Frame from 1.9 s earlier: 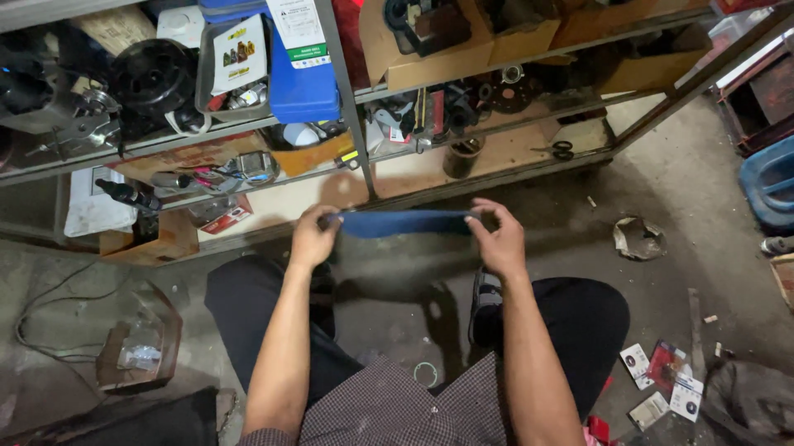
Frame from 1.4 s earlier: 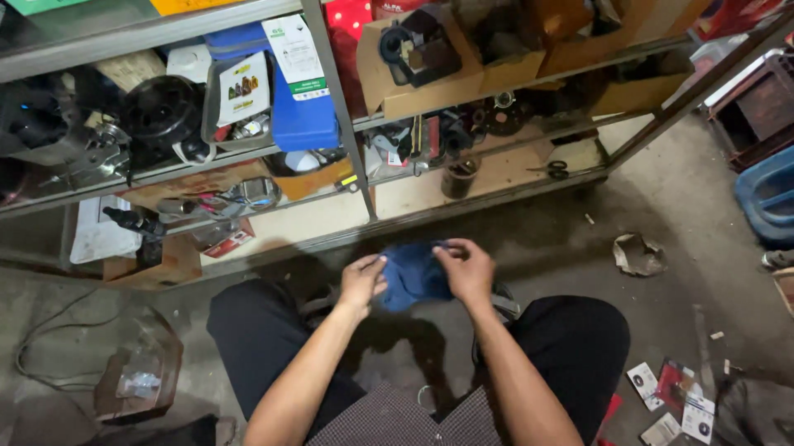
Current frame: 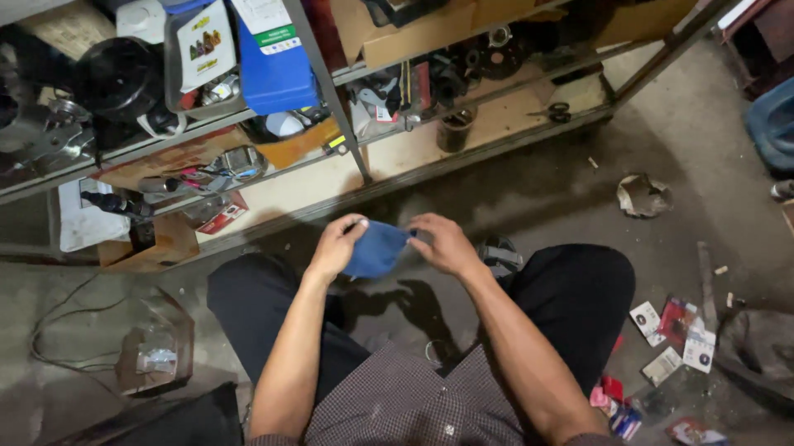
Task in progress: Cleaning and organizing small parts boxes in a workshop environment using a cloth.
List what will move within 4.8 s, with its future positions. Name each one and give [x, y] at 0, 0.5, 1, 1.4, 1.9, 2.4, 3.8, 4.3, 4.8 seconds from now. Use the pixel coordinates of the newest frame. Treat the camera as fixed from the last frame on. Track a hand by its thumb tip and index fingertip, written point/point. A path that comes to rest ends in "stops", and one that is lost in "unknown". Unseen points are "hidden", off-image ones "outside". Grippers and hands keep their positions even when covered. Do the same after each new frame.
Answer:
blue cloth: [375, 249] [409, 213] [402, 179] [368, 210] [327, 224] [361, 232] [357, 212] [364, 235] [354, 235]
small blue and white parts box: hidden hidden [514, 331] [514, 331] [514, 331] [588, 309] [377, 221] [408, 214] [409, 219]
left hand: [368, 224]/[370, 228] [434, 224]/[432, 214] [397, 190]/[434, 166] [339, 193]/[371, 179] [294, 211]/[325, 200] [322, 213]/[352, 202] [336, 195]/[365, 184] [339, 214]/[376, 194] [348, 202]/[381, 178]
right hand: [410, 244]/[409, 227] [408, 225]/[374, 231] [385, 194]/[414, 149] [599, 269]/[613, 260] [527, 340]/[543, 320] [581, 306]/[595, 296] [374, 264]/[379, 214] [427, 205]/[429, 185] [401, 215]/[437, 188]

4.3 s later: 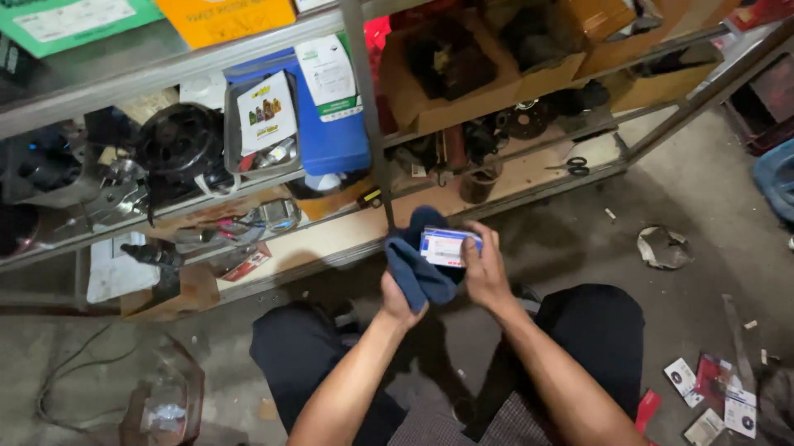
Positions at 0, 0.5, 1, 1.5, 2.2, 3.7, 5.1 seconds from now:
blue cloth: [413, 266] [410, 265] [419, 264] [400, 272] [402, 253] [408, 264] [423, 274]
small blue and white parts box: [448, 248] [451, 252] [450, 259] [441, 264] [489, 243] [437, 269] [442, 279]
left hand: [391, 248]/[423, 231] [406, 237]/[432, 217] [418, 239]/[435, 220] [397, 258]/[419, 248] [381, 245]/[400, 224] [409, 242]/[437, 221] [421, 247]/[441, 248]
right hand: [469, 239]/[468, 222] [448, 248]/[477, 225] [451, 252]/[469, 233] [440, 255]/[453, 239] [492, 230]/[497, 218] [430, 305]/[445, 235] [435, 315]/[434, 246]

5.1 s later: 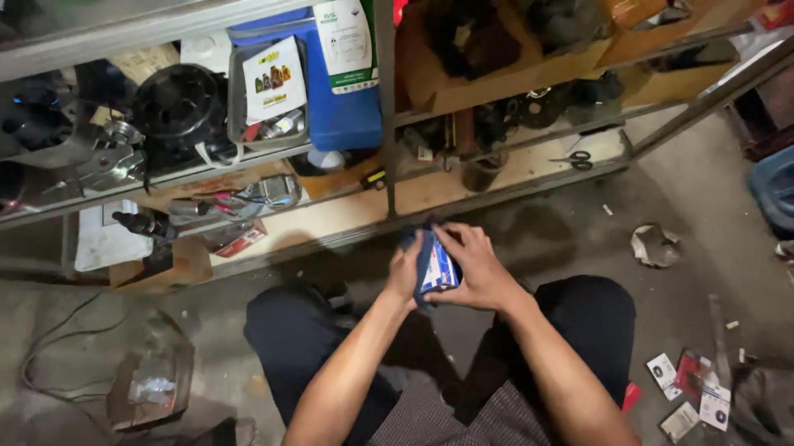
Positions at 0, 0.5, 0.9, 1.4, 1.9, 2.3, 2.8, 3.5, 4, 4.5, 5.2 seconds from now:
blue cloth: [419, 258] [395, 242] [409, 235] [403, 234] [412, 233] [425, 230] [406, 229] [442, 251] [420, 249] [441, 268] [402, 262]
small blue and white parts box: [438, 264] [413, 238] [440, 246] [466, 233] [452, 235] [451, 241] [463, 237] [455, 233] [440, 246] [458, 252] [437, 246]
left hand: [419, 231]/[439, 233] [369, 216]/[399, 212] [387, 226]/[419, 215] [386, 219]/[416, 198] [416, 220]/[436, 209] [412, 227]/[447, 226] [378, 203]/[419, 193] [439, 244]/[443, 224] [406, 234]/[420, 224] [425, 243]/[423, 229] [389, 223]/[433, 225]
right hand: [431, 300]/[434, 229] [427, 264]/[441, 226] [443, 233]/[460, 215] [464, 225]/[486, 214] [435, 233]/[467, 212] [436, 234]/[472, 200] [454, 228]/[483, 207] [458, 223]/[457, 236] [454, 229]/[446, 217] [506, 208]/[475, 232] [440, 237]/[456, 219]

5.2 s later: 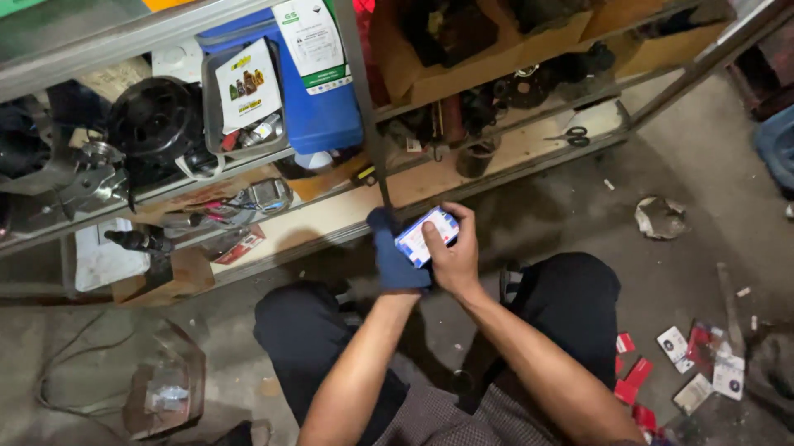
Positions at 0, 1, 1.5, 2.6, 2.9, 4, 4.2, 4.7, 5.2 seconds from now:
blue cloth: [393, 254] [383, 232] [383, 226] [420, 240] [395, 225] [391, 242] [388, 236] [397, 221] [395, 256]
small blue and white parts box: [427, 235] [405, 254] [403, 255] [444, 222] [420, 252] [448, 248] [451, 231] [411, 236] [412, 251]
left hand: [378, 216]/[423, 214] [384, 218]/[392, 195] [397, 224]/[411, 207] [410, 227]/[437, 212] [376, 210]/[403, 203] [363, 217]/[389, 199] [353, 223]/[379, 196] [379, 220]/[416, 209] [383, 219]/[413, 217]
right hand: [428, 226]/[444, 207] [402, 274]/[402, 227] [400, 270]/[396, 232] [443, 228]/[464, 193] [423, 256]/[419, 222] [453, 248]/[438, 223] [466, 223]/[446, 206] [408, 262]/[420, 219] [415, 293]/[415, 217]

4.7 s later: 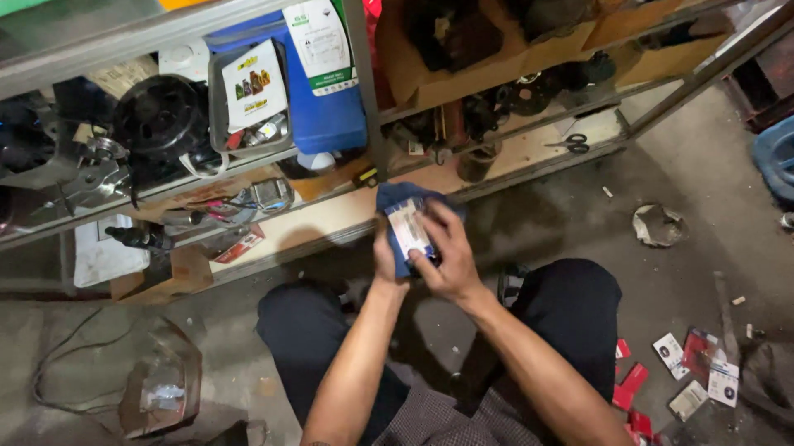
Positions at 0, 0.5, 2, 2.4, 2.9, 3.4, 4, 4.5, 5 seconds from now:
blue cloth: [397, 217] [393, 252] [414, 243] [414, 249] [400, 246] [403, 247] [417, 249] [399, 232] [407, 236]
small blue and white parts box: [411, 232] [411, 247] [433, 227] [438, 220] [432, 221] [432, 227] [438, 228] [422, 250] [427, 248]
left hand: [379, 216]/[416, 205] [383, 215]/[412, 214] [389, 219]/[429, 207] [394, 224]/[424, 218] [393, 228]/[415, 199] [408, 217]/[437, 204] [418, 229]/[442, 213] [396, 233]/[428, 218] [402, 219]/[423, 219]
right hand: [407, 257]/[420, 214] [413, 288]/[415, 213] [422, 255]/[442, 194] [427, 246]/[456, 183] [421, 253]/[454, 190] [420, 255]/[450, 196] [424, 245]/[441, 203] [413, 271]/[418, 223] [416, 284]/[417, 223]

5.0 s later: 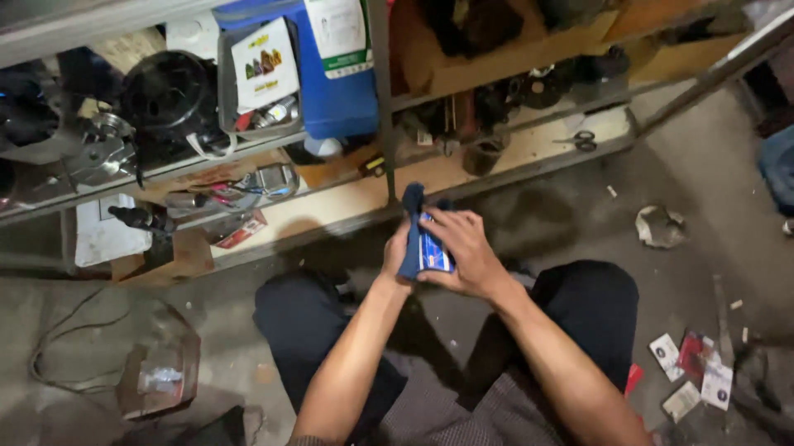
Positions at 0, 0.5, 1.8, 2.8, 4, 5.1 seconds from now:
blue cloth: [412, 232] [403, 236] [432, 271] [414, 228] [402, 231] [408, 227]
small blue and white parts box: [433, 245] [420, 239] [451, 261] [435, 251] [449, 233] [434, 244]
left hand: [408, 215]/[429, 216] [383, 216]/[410, 208] [430, 229]/[464, 225] [408, 214]/[423, 216] [376, 210]/[403, 198] [404, 224]/[432, 214]
right hand: [420, 280]/[425, 220] [428, 251]/[430, 220] [463, 219]/[459, 202] [422, 272]/[441, 208] [464, 231]/[444, 207] [420, 277]/[426, 213]

